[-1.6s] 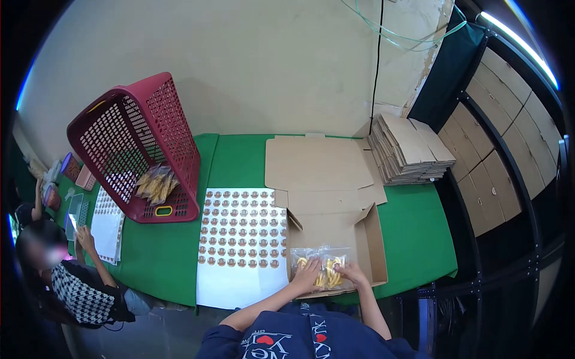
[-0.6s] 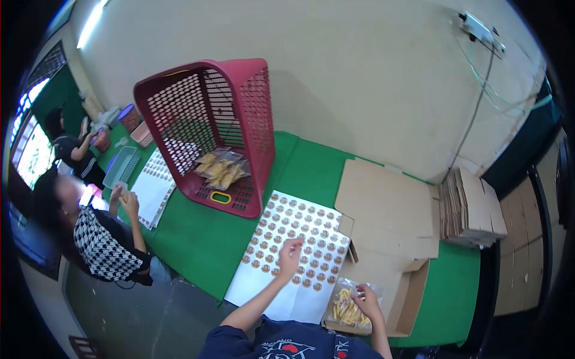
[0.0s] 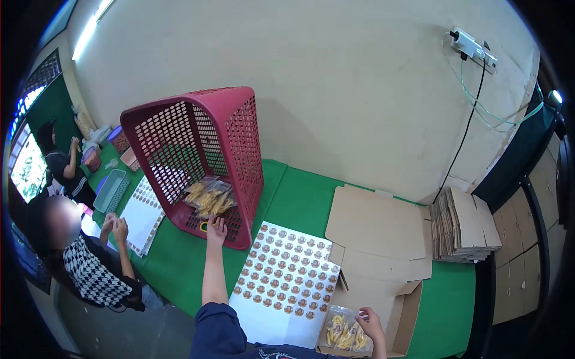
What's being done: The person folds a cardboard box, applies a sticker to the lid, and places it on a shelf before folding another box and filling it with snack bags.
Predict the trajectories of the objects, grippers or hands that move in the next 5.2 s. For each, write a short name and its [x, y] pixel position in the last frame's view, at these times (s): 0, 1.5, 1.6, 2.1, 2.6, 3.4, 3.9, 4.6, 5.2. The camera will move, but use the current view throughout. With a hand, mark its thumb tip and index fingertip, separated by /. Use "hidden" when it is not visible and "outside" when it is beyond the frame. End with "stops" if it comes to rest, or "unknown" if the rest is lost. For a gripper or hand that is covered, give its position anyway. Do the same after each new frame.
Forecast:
clear bag of yellow snack sticks: [218, 205] [378, 306] [370, 315] [361, 311] [359, 313] [361, 313] [357, 310] [358, 312] [360, 332]
left hand: [210, 217]/[211, 213] [354, 334]/[355, 321] [352, 327]/[354, 316] [354, 319]/[350, 317] [357, 315]/[352, 311] [357, 317]/[353, 314] [355, 313]/[350, 311] [351, 308]/[350, 309] [366, 314]/[364, 313]
right hand: [356, 318]/[362, 311] [380, 320]/[374, 315] [374, 325]/[368, 319] [359, 321]/[356, 314] [359, 324]/[354, 316] [365, 317]/[357, 316] [365, 311]/[354, 313] [356, 325]/[355, 317] [369, 318]/[370, 315]

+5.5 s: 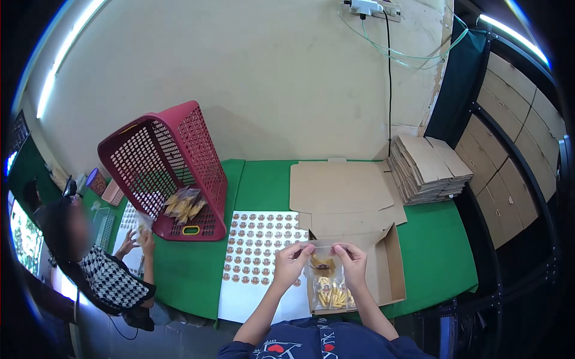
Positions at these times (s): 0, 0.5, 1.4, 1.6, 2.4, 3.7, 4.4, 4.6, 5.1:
clear bag of yellow snack sticks: [323, 263] [330, 256] [325, 260] [325, 262] [315, 253] [365, 286] stops
left hand: [310, 248]/[313, 246] [324, 259]/[319, 241] [314, 249]/[316, 247] [311, 246]/[314, 247] [309, 251]/[311, 245] [347, 306]/[356, 294] [219, 237]/[218, 234] [210, 226]/[208, 223] [193, 220]/[196, 218]
right hand: [337, 247]/[334, 246] [345, 250]/[338, 246] [337, 251]/[335, 250] [342, 250]/[338, 251] [334, 262]/[335, 263] [367, 291]/[378, 282] [351, 272]/[356, 269] [347, 274]/[352, 270] [349, 270]/[355, 267]

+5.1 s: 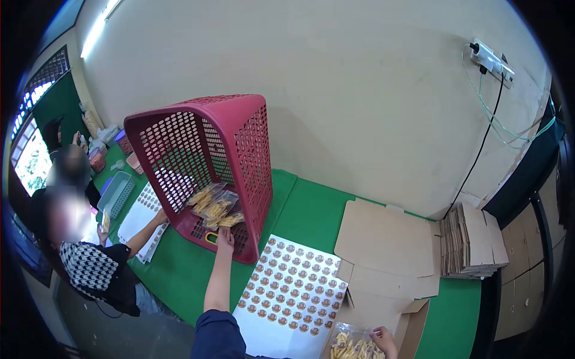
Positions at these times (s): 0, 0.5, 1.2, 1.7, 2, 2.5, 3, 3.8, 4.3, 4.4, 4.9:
clear bag of yellow snack sticks: [231, 220] [233, 235] [219, 229] [320, 334] [343, 354] [371, 338] [377, 342] [377, 340] [382, 344] [381, 344] [374, 337]
left hand: [220, 228]/[225, 226] [233, 242]/[235, 244] [214, 234]/[215, 232] [286, 320]/[291, 319] [331, 324]/[336, 326] [361, 336]/[358, 333] [365, 336]/[356, 340] [364, 335]/[363, 335] [375, 345]/[373, 333] [374, 346]/[373, 334] [366, 330]/[361, 327]
right hand: [369, 335]/[375, 332] [365, 337]/[371, 332] [367, 340]/[373, 335] [366, 326]/[359, 320] [365, 341]/[361, 336] [368, 345]/[369, 338] [375, 343]/[369, 335] [387, 334]/[380, 332] [382, 335]/[380, 333] [382, 335]/[377, 334] [369, 338]/[372, 329]

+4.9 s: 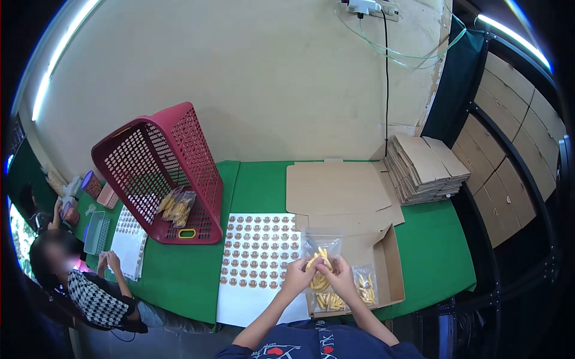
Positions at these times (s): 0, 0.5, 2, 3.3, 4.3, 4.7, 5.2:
clear bag of yellow snack sticks: [321, 262] [321, 263] [329, 257] [323, 262] [317, 259] [334, 265] [387, 281]
left hand: [319, 261]/[318, 261] [313, 258]/[315, 263] [320, 254]/[309, 241] [305, 253]/[300, 245] [314, 267]/[319, 278] [331, 282]/[327, 286] [352, 308]/[361, 296]
right hand: [321, 266]/[323, 259] [323, 268]/[322, 261] [344, 247]/[336, 246] [339, 251]/[333, 250] [331, 262]/[327, 272] [337, 270]/[334, 271] [385, 286]/[389, 280]

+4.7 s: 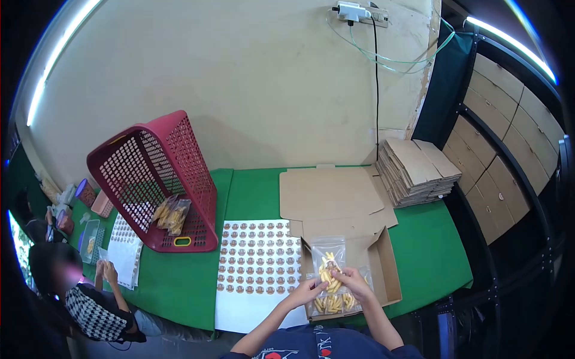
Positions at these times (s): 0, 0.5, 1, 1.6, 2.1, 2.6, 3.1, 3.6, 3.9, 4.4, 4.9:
clear bag of yellow snack sticks: [330, 267] [383, 283] [377, 285] [372, 285] stops
clear bag of yellow snack sticks: hidden hidden hidden hidden hidden [174, 212] [185, 225] [188, 236] [190, 238] [196, 246] [293, 268]
left hand: [328, 284]/[324, 289] [350, 310]/[358, 298] [346, 310]/[355, 299] [292, 278]/[293, 269] [212, 253]/[209, 248] [174, 218]/[171, 217] [173, 239]/[175, 239] [203, 242]/[190, 228] [202, 243]/[197, 239] [180, 236]/[186, 238] [291, 255]/[303, 252]
right hand: [333, 272]/[331, 274] [381, 287]/[385, 281] [373, 286]/[379, 277] [359, 289]/[368, 275] [294, 267]/[292, 264] [312, 258]/[311, 256] [313, 261]/[312, 259] [318, 268]/[316, 266] [319, 270]/[317, 268] [313, 272]/[311, 269] [305, 281]/[305, 278]

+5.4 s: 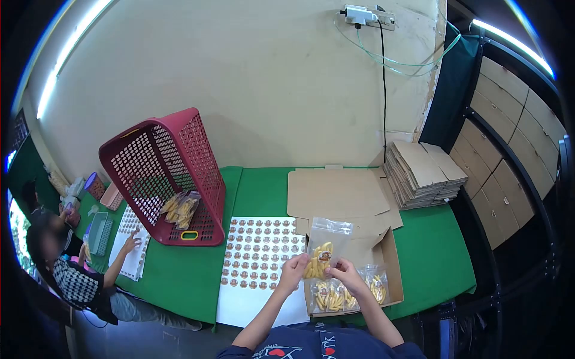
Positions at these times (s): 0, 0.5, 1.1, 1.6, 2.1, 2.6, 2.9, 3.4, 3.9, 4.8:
clear bag of yellow snack sticks: [324, 251] [332, 257] [322, 260] [319, 267] [321, 281] [321, 283] [320, 284] [330, 286] [336, 277] [357, 274]
left hand: [306, 255]/[312, 261] [327, 267]/[325, 268] [316, 264]/[313, 263] [316, 270]/[312, 271] [321, 285]/[317, 282] [324, 286]/[319, 283] [321, 287]/[319, 283] [332, 287]/[329, 285] [337, 277]/[336, 275] [351, 268]/[348, 265]
right hand: [327, 269]/[328, 268] [333, 258]/[330, 256] [321, 267]/[319, 261] [323, 272]/[319, 266] [328, 278]/[324, 278] [328, 278]/[325, 280] [328, 278]/[324, 281] [339, 278]/[334, 283] [343, 275]/[339, 275] [362, 280]/[360, 273]

